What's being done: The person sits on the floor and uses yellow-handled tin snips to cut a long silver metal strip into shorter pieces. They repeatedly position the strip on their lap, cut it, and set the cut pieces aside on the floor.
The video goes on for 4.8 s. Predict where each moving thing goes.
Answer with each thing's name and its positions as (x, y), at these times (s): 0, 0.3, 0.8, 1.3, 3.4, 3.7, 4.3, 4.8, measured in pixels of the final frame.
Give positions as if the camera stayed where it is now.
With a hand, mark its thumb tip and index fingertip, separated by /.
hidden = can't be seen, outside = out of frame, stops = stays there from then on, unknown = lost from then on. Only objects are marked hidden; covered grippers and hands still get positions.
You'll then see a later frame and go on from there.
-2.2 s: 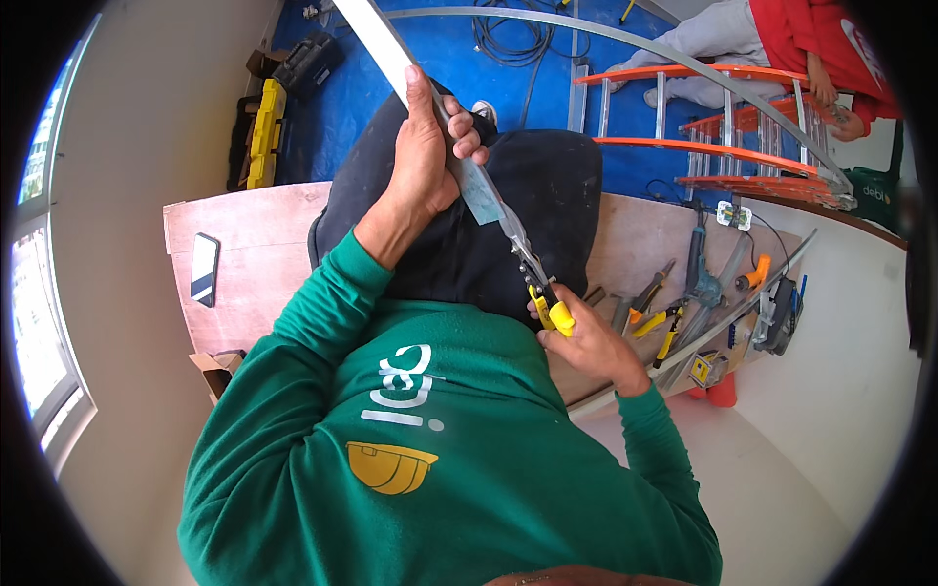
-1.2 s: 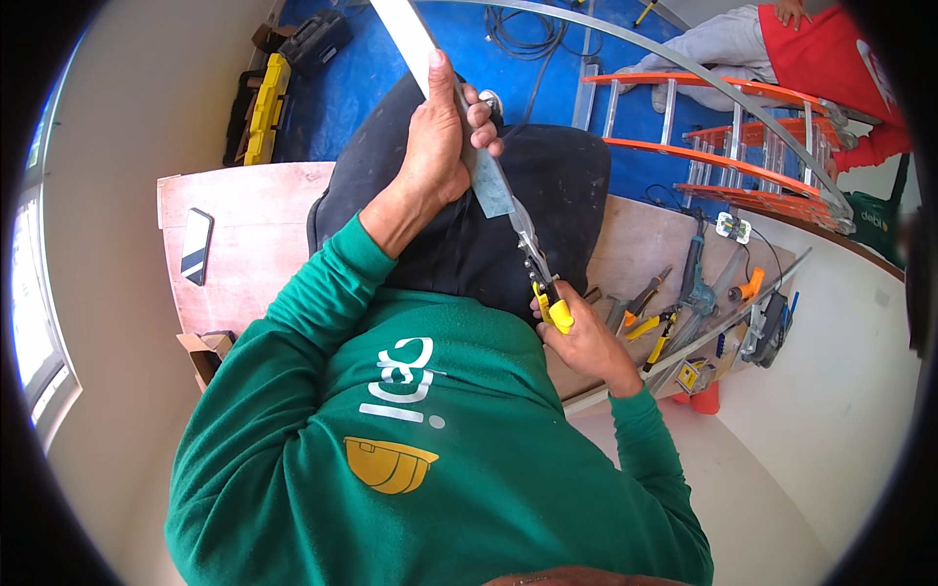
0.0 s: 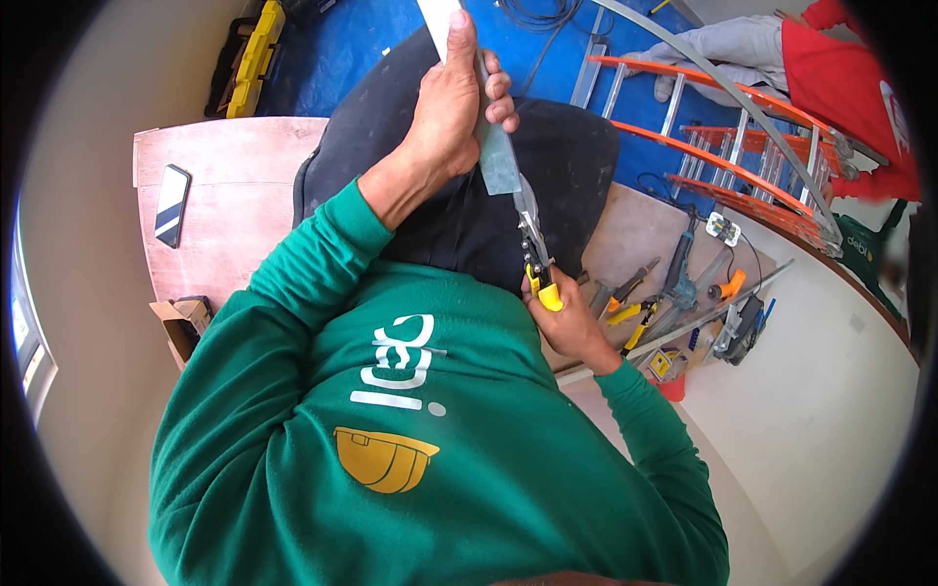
long silver metal strip: (469, 76) (463, 71) (463, 62) (451, 11) (479, 70) (477, 58) (480, 66) (479, 36)
yellow-handled tin snips: (536, 253) (531, 251) (569, 250) (532, 281) (540, 243) (538, 236) (540, 229) (546, 232)
left hand: (455, 14)/(490, 70) (452, 12)/(486, 65) (433, 16)/(489, 76) (420, 10)/(480, 62) (458, 13)/(496, 68) (451, 3)/(489, 53) (460, 3)/(497, 51) outside/(503, 48)
right hand: (530, 296)/(530, 286) (520, 295)/(522, 284) (550, 300)/(560, 287) (534, 334)/(542, 296) (531, 281)/(537, 280) (528, 271)/(542, 277) (528, 268)/(538, 276) (532, 278)/(542, 279)

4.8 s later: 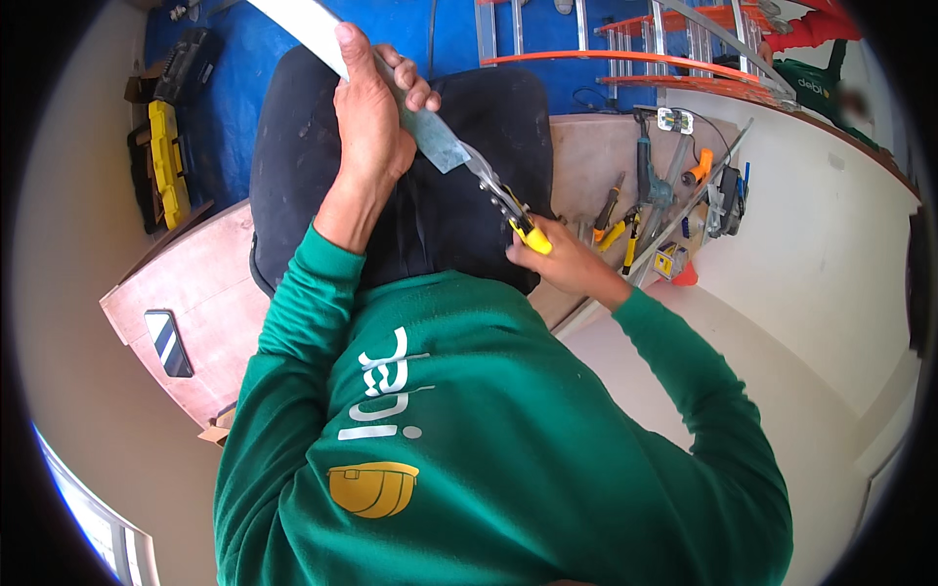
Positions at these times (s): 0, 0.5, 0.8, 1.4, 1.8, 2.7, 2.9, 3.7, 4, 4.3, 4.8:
long silver metal strip: (366, 64) (355, 44) (353, 45) (357, 46) (357, 45) (393, 82) (379, 70) (358, 44) (353, 45) (308, 30) (271, 20)
yellow-handled tin snips: (510, 205) (529, 225) (524, 214) (517, 205) (516, 204) (494, 191) (496, 190) (503, 199) (515, 217) (584, 227) (571, 221)
left hand: (332, 32)/(395, 62) (336, 18)/(394, 45) (333, 19)/(391, 44) (342, 19)/(396, 46) (346, 19)/(397, 45) (344, 18)/(383, 40) (331, 15)/(382, 38) (324, 2)/(381, 29) (318, 8)/(378, 30) (300, 27)/(362, 39) (255, 18)/(318, 31)
right hand: (515, 254)/(524, 248) (524, 271)/(537, 233) (513, 260)/(527, 227) (506, 249)/(531, 232) (500, 249)/(521, 234) (506, 227)/(512, 221) (502, 227)/(505, 218) (490, 226)/(500, 209) (507, 258)/(515, 230) (555, 241)/(572, 231) (534, 242)/(569, 228)

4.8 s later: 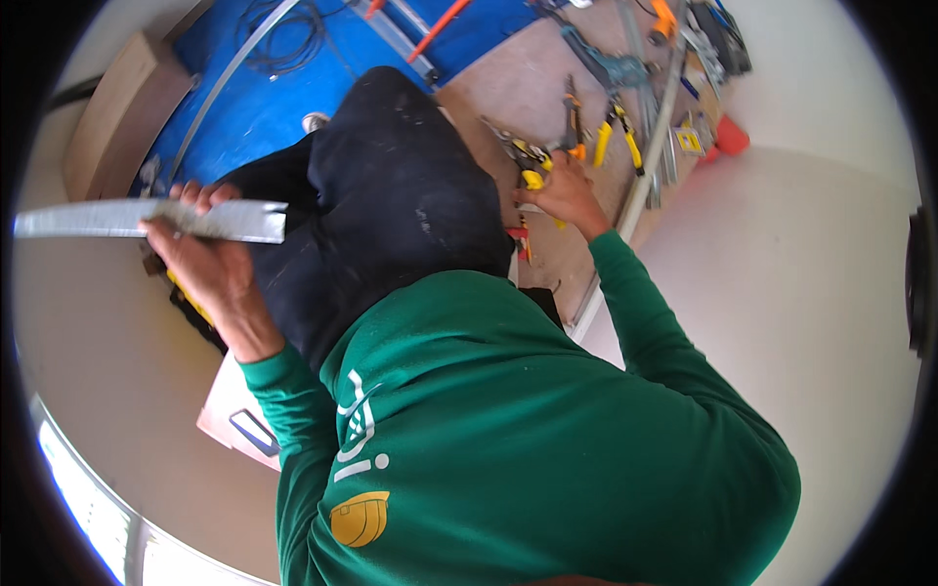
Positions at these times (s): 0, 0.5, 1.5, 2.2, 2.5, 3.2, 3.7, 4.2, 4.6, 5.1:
long silver metal strip: (147, 218) (136, 218) (116, 231) (57, 311) (50, 315) (100, 231) (144, 178) (161, 143) (167, 133) (193, 135)
yellow-handled tin snips: (526, 158) (526, 179) stops
pliers with orange, yellow and black handles: (573, 120) (573, 120) (542, 109) (219, 112) (192, 126) (381, 157) (400, 158) (380, 158) (377, 148) (379, 142)
left hand: (139, 224)/(176, 197) (137, 223)/(175, 202) (138, 239)/(166, 191) (54, 321)/(64, 254) (42, 329)/(46, 262) (115, 233)/(141, 174) (150, 179)/(188, 129) (166, 139)/(210, 99) (177, 125)/(220, 91) (204, 127)/(238, 102)
right hand: (520, 196)/(553, 161) (536, 251)/(544, 228) (534, 87)/(518, 90) (261, 18)/(158, 4) (237, 11)/(144, 12) (399, 183)/(383, 158) (421, 183)/(435, 159) (385, 182)/(403, 172) (379, 174)/(411, 163) (391, 171)/(421, 166)

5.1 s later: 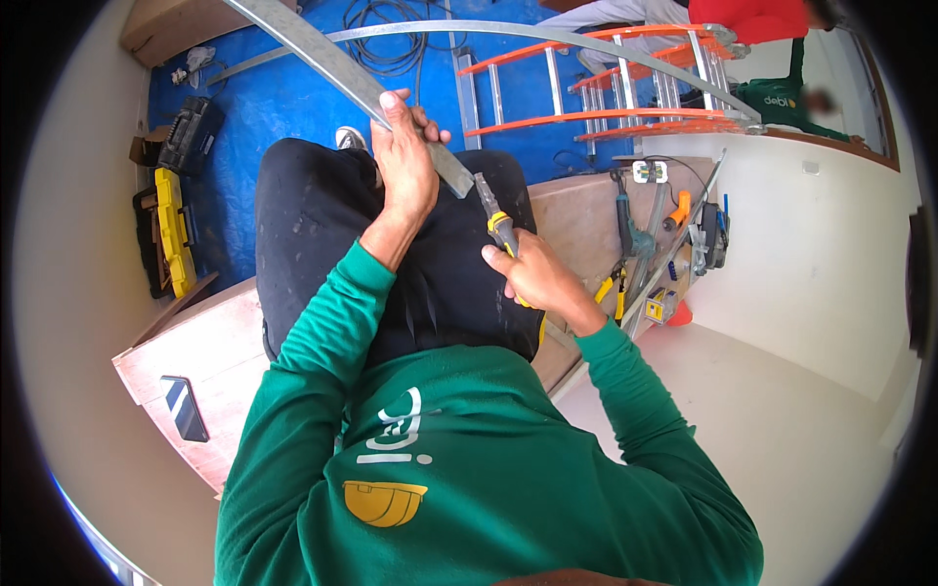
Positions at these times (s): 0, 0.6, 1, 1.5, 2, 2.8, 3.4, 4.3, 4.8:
long silver metal strip: (356, 85) (335, 74) (350, 52) outside outside outside (384, 35) (242, 121) (262, 130)
pliers with orange, yellow and black handles: (501, 227) (513, 259) (522, 277) (548, 276) (512, 296) (590, 275) (525, 284) (370, 192) (376, 192)
left hand: (385, 93)/(409, 95) (341, 107)/(416, 117) (304, 89)/(414, 98) (317, 17)/(458, 45) outside/(507, 32) outside (345, 50)/(462, 57) (206, 410)/(154, 408) (195, 401)/(157, 400)
right hand: (486, 251)/(502, 258) (514, 282)/(496, 281) (537, 317)/(484, 307) (564, 312)/(503, 309) (510, 336)/(474, 333) (615, 309)/(539, 293) (527, 298)/(487, 301) (357, 235)/(354, 223) (362, 231)/(359, 222)

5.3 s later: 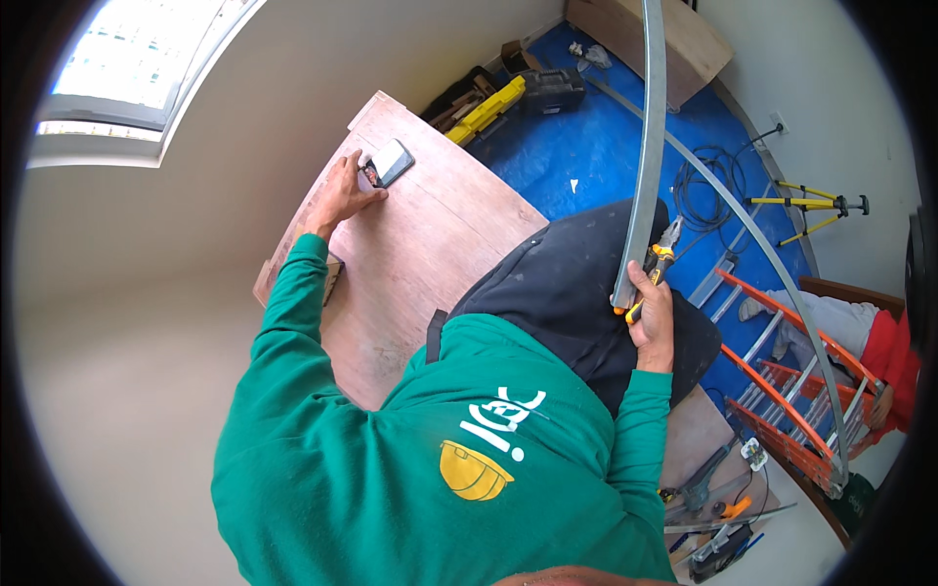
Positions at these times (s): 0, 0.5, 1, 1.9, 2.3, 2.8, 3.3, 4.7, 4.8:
long silver metal strip: (651, 144) (650, 143) (655, 100) (665, 85) (665, 82) (662, 95) (679, 116) (722, 166) (731, 172)
pliers with orange, yellow and black handles: (658, 259) (659, 259) (650, 268) (642, 288) (652, 287) (652, 288) (679, 311) (678, 368) (686, 370)
left hand: (383, 194)/(358, 150) (384, 194)/(364, 160) (412, 164)/(396, 127) (653, 185)/(648, 215) (661, 194)/(656, 218) (666, 199)/(660, 224) (655, 177)/(672, 223) (716, 124)/(714, 187) (732, 128)/(727, 191)
right hand: (635, 261)/(631, 262) (633, 261)/(628, 262) (625, 265)/(620, 264) (643, 267)/(633, 272) (644, 270)/(632, 275) (643, 272)/(629, 278) (672, 303)/(663, 302) (664, 392)/(715, 366) (674, 395)/(724, 371)

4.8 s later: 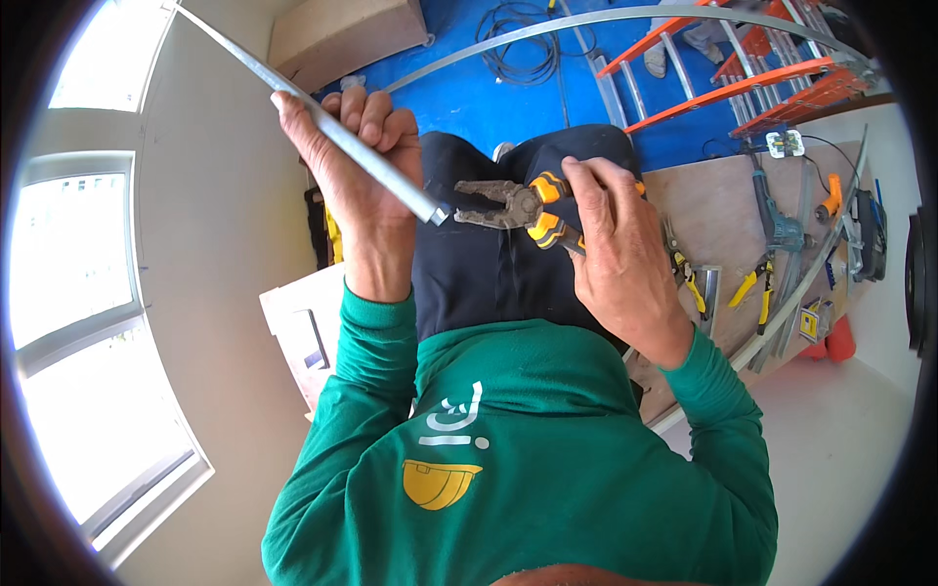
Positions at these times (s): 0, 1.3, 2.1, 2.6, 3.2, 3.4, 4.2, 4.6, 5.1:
long silver metal strip: (311, 111) (353, 50) (325, 45) (329, 36) (322, 45) (333, 46) (389, 82) (409, 112) (420, 103)
pliers with orange, yellow and black handles: (544, 208) (573, 176) (558, 175) (562, 162) (530, 155) (518, 172) (548, 186) (551, 200) (570, 216)
left hand: (264, 112)/(331, 116) (360, 53)/(411, 48) (313, 48)/(359, 39) (321, 33)/(369, 23) (308, 46)/(350, 44) (329, 46)/(372, 46) (384, 71)/(422, 80) (403, 104)/(444, 115) (405, 89)/(447, 96)
right hand: (577, 232)/(569, 162) (588, 206)/(598, 169) (569, 208)/(576, 152) (595, 184)/(598, 158) (535, 177)/(546, 148) (520, 194)/(532, 168) (549, 209)/(568, 197) (557, 227)/(577, 214) (566, 239)/(579, 216)

